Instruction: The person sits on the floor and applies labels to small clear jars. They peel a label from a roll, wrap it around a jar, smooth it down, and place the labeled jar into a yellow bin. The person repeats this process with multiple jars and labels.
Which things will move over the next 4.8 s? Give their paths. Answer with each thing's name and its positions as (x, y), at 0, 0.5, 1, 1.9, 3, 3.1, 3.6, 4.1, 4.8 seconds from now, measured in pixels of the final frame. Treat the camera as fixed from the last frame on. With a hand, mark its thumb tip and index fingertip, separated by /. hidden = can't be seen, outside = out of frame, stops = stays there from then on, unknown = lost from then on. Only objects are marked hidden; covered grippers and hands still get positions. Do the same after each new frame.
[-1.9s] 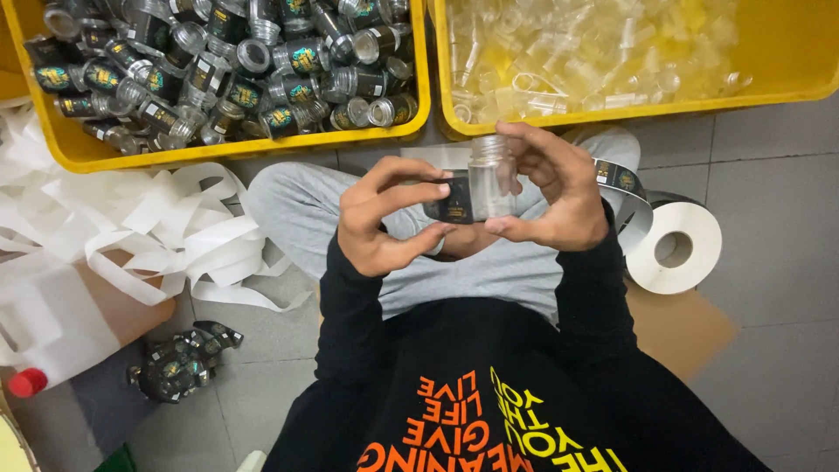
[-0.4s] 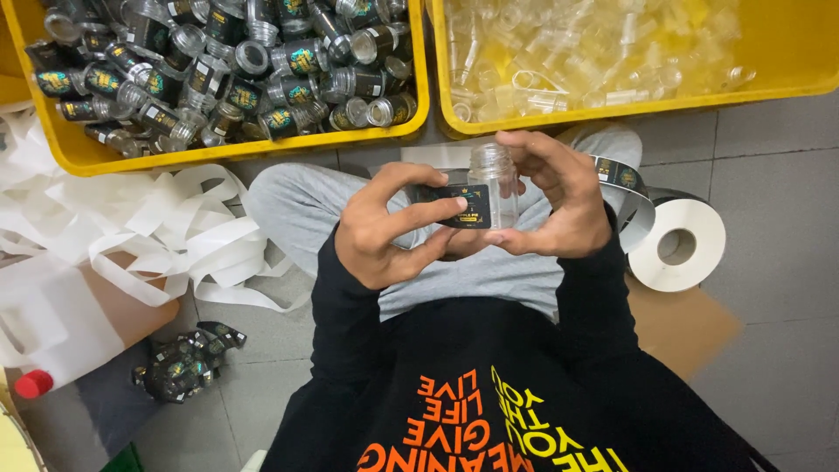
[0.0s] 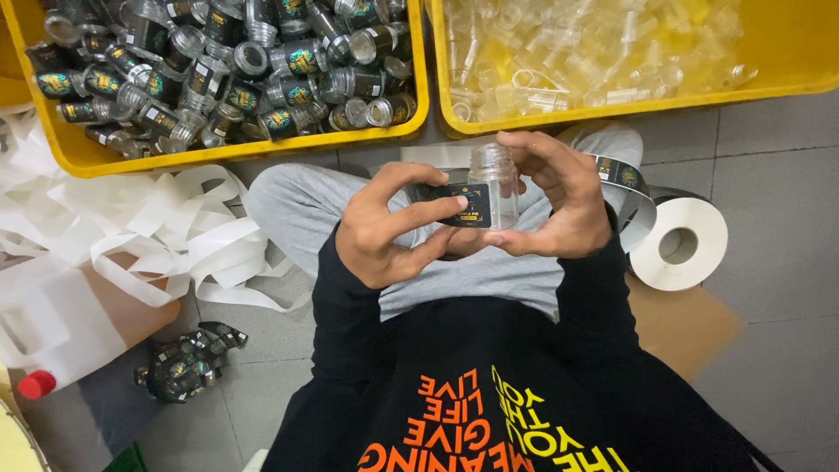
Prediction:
clear jar: (493, 187) (494, 191) (496, 198) (465, 168) (458, 179) (457, 179) (489, 158) (493, 166) (469, 156)
black printed label: (454, 206) (456, 208) (462, 215) (475, 186) (472, 180) (472, 180) (498, 165) (499, 180) (473, 172)
left hand: (450, 220)/(461, 204) (453, 220)/(462, 206) (457, 227)/(466, 210) (461, 165)/(447, 172) (474, 189)/(473, 178) (477, 190)/(471, 177) (479, 223)/(465, 156) (479, 194)/(463, 191) (463, 185)/(448, 187)
right hand: (486, 239)/(499, 139) (484, 242)/(499, 142) (486, 250)/(502, 150) (461, 201)/(481, 137) (493, 159)/(474, 153) (494, 159)/(476, 153) (546, 151)/(536, 119) (551, 158)/(514, 151) (461, 189)/(478, 130)

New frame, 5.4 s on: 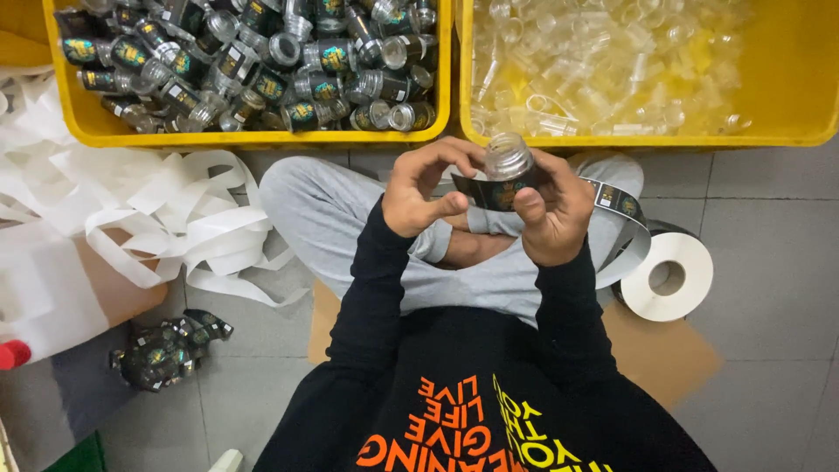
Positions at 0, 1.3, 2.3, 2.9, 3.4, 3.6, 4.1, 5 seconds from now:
clear jar: (511, 168) (494, 163) (490, 201) (474, 196) (470, 221) (468, 237) (459, 239) (471, 226)
black printed label: (496, 191) (488, 183) (496, 218) (482, 206) (484, 230) (478, 238) (463, 255) (478, 240)
left hand: (470, 203)/(473, 176) (480, 187)/(454, 189) (483, 227)/(484, 167) (458, 218)/(470, 160) (442, 233)/(465, 198) (436, 246)/(461, 215) (426, 241)/(451, 217) (441, 227)/(453, 199)
right hand: (520, 186)/(514, 151) (470, 200)/(504, 141) (490, 231)/(488, 197) (480, 222)/(484, 179) (482, 252)/(485, 216) (487, 267)/(488, 227) (480, 248)/(481, 228) (490, 225)/(481, 216)

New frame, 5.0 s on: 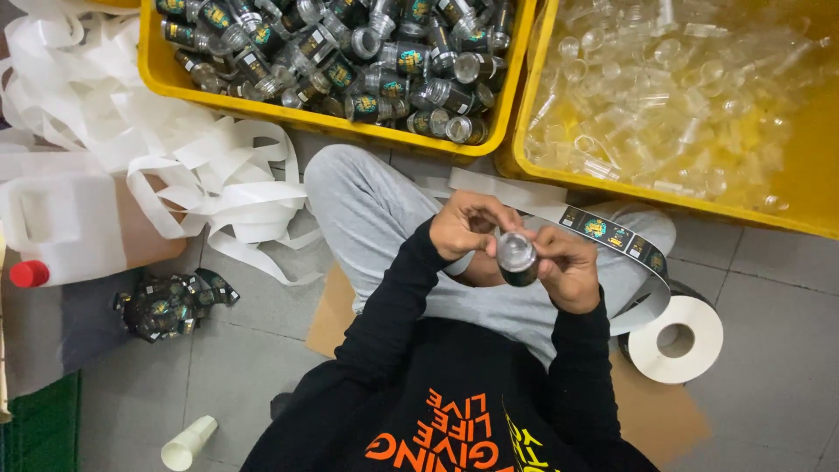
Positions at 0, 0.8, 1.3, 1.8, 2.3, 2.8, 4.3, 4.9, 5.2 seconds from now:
clear jar: (516, 258) (291, 53) (315, 37) stops
black printed label: (520, 273) (291, 49) (317, 34) stops
label roll with trailing strip of black labels: (621, 240) (621, 240) (621, 240) (599, 230) (598, 225) (566, 254) (595, 232) (559, 219) (576, 206)
black printed label: hidden hidden hidden hidden hidden hidden (541, 223) (550, 219) (580, 201)
left hand: (494, 254)/(510, 229) (282, 81)/(283, 62) (269, 93)/(250, 74) (369, 153)/(371, 145) (486, 219)/(492, 209) (552, 254)/(575, 228) (511, 230)/(522, 212) (519, 193)/(536, 190) (555, 211)/(559, 138)
right hand: (539, 262)/(530, 251) (518, 245)/(512, 234) (520, 245)/(515, 233) (579, 236)/(610, 212) (581, 239)/(610, 212) (553, 280)/(589, 234) (652, 313)/(662, 295) (593, 242)/(587, 233) (626, 219)/(620, 223)

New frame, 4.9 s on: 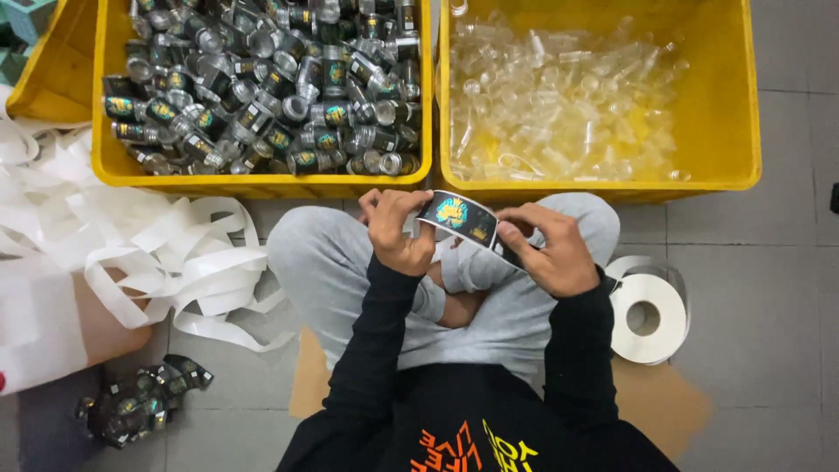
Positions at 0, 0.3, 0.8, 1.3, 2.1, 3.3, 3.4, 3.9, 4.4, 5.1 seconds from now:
label roll with trailing strip of black labels: (488, 228) (501, 205) (509, 129) (467, 124) (471, 119) (457, 114) (456, 115) (459, 121) (454, 156) (449, 149)
black printed label: (459, 215) (477, 194) (502, 115) (461, 124) (456, 122) (448, 113) (448, 111) (443, 106) (397, 121) (412, 94)
left hand: (428, 201)/(436, 192) (459, 207)/(435, 145) (488, 124)/(495, 123) (448, 145)/(456, 130) (447, 119)/(456, 123) (437, 126)/(442, 126) (435, 125)/(439, 127) (424, 115)/(429, 121) (383, 93)/(392, 102) (358, 87)/(363, 84)
right hand: (499, 225)/(494, 220) (515, 197)/(514, 203) (514, 147)/(522, 136) (454, 127)/(467, 131) (460, 123)/(467, 126) (449, 126)/(450, 130) (450, 127)/(453, 131) (459, 127)/(466, 134) (449, 160)/(454, 164) (438, 151)/(459, 128)

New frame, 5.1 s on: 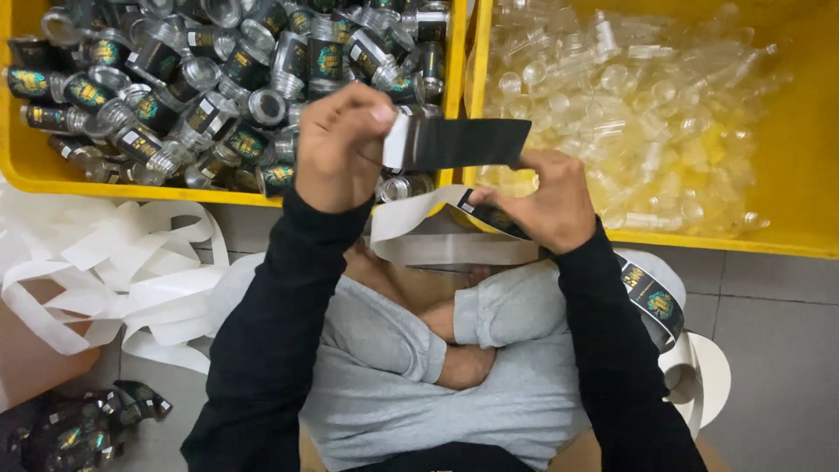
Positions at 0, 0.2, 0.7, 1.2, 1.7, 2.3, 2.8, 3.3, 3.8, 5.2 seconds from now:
label roll with trailing strip of black labels: (492, 215) (497, 219) (532, 235) (532, 244) (543, 246) (538, 244) (509, 225) (458, 258) stops
black printed label: (456, 142) (457, 170) (457, 185) (519, 167) (477, 186) (468, 175) (458, 164) (428, 169) (429, 164) (440, 184)
clear jar: hidden hidden hidden hidden hidden hidden hidden hidden (594, 115) (517, 155)
left hand: (375, 119)/(384, 118) (441, 149)/(441, 155) (448, 157)/(449, 164) (492, 194)/(488, 130) (489, 228)/(490, 166) (483, 224)/(487, 135) (471, 206)/(460, 124) (433, 203)/(420, 104) (441, 212)/(428, 105) (453, 232)/(468, 156)
right hand: (471, 197)/(504, 167) (465, 207)/(501, 123) (460, 196)/(482, 158) (473, 196)/(496, 185) (461, 222)/(470, 193) (466, 213)/(475, 191) (505, 248)/(491, 167) (562, 116)/(578, 86) (572, 135)/(599, 87) (532, 192)/(537, 109)

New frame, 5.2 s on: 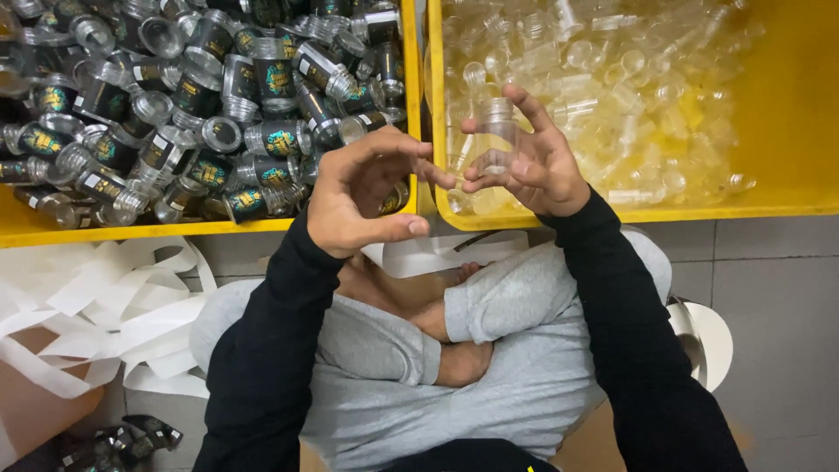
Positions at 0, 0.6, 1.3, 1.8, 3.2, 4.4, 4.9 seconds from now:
black printed label: (404, 186) (429, 187) (441, 188) (458, 187) (457, 191) stops
clear jar: (494, 139) (500, 151) (495, 174) (488, 181) (491, 182) (485, 183) (484, 185)
left hand: (426, 233)/(426, 154) (431, 227)/(428, 157) (446, 214)/(446, 165) (456, 205)/(470, 172) (454, 209)/(465, 174) (448, 209)/(462, 182) (449, 211)/(460, 184)
right hand: (514, 176)/(509, 88) (496, 195)/(515, 105) (476, 220)/(497, 131) (466, 232)/(483, 140) (457, 227)/(477, 138) stops

